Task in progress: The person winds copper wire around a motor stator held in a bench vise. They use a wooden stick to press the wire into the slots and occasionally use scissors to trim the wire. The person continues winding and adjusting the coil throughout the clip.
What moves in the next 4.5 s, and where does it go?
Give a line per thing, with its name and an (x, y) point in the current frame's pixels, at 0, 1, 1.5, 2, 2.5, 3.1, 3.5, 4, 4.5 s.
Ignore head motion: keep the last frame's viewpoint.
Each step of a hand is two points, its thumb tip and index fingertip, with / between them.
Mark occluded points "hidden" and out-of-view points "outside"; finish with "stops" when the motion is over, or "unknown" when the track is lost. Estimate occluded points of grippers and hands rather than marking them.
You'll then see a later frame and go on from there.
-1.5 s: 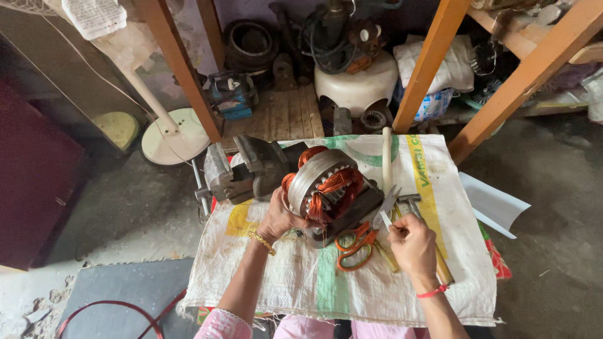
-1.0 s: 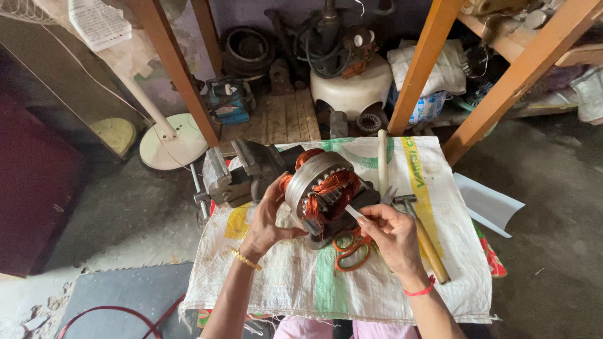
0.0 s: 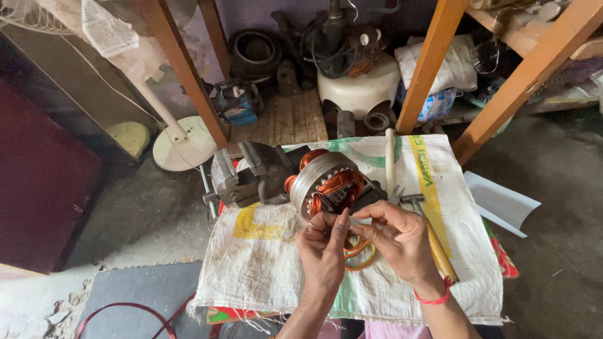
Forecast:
small white insulation strip: (357, 222) (349, 226) (351, 249) (341, 236) hidden hidden hidden hidden hidden
left hand: (345, 216)/(348, 228) (353, 232)/(359, 232) (348, 249)/(345, 244) (327, 239)/(330, 237) (284, 196)/(283, 179) (307, 182)/(317, 161) (324, 178)/(329, 159) stops
right hand: (360, 230)/(360, 217) (363, 233)/(358, 226) (365, 252)/(355, 241) (347, 237)/(347, 229) (338, 209)/(343, 210) (340, 210)/(342, 208) (337, 207)/(339, 201) (339, 211)/(339, 201) (332, 208)/(336, 204)

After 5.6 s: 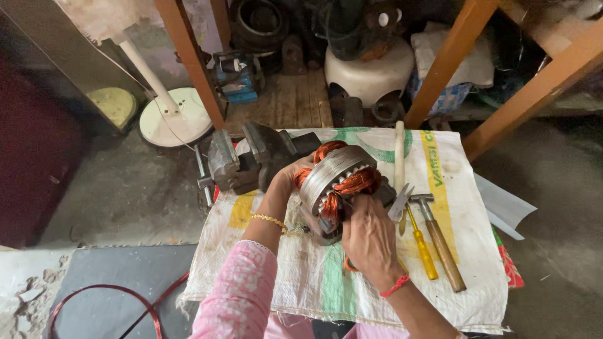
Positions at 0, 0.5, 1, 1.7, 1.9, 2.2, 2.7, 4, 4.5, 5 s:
left hand: (329, 168)/(334, 151) (331, 166)/(335, 151) (330, 167)/(335, 151) (332, 167)/(335, 151) (332, 168)/(335, 153) (333, 168)/(335, 154) (331, 168)/(335, 152) (298, 162)/(311, 158) (320, 217)/(318, 179) (322, 214)/(326, 179)
right hand: (352, 217)/(357, 205) (356, 213)/(355, 206) (347, 211)/(351, 199) (349, 213)/(350, 202) (353, 216)/(359, 204) (353, 211)/(353, 201) (359, 217)/(354, 201) (360, 216)/(361, 208) (364, 214)/(364, 206) (357, 213)/(359, 201)

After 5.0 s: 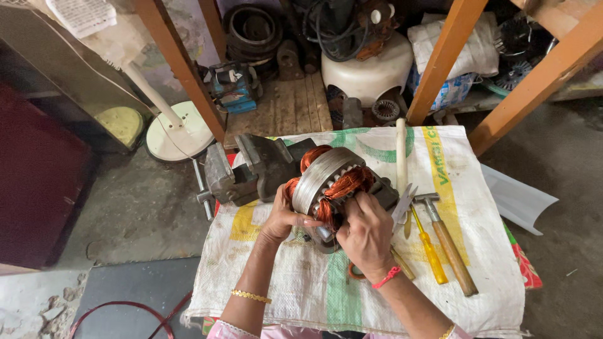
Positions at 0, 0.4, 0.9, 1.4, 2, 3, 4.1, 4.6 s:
left hand: (313, 224)/(317, 187) (304, 218)/(311, 184) (303, 218)/(303, 183) (270, 183)/(301, 177) (364, 158)/(342, 158) (361, 160)/(343, 157) stops

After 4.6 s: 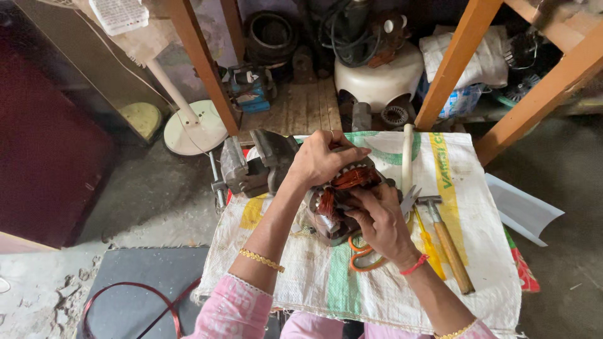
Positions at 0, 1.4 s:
right hand: (351, 210)/(351, 190) (346, 214)/(349, 205)

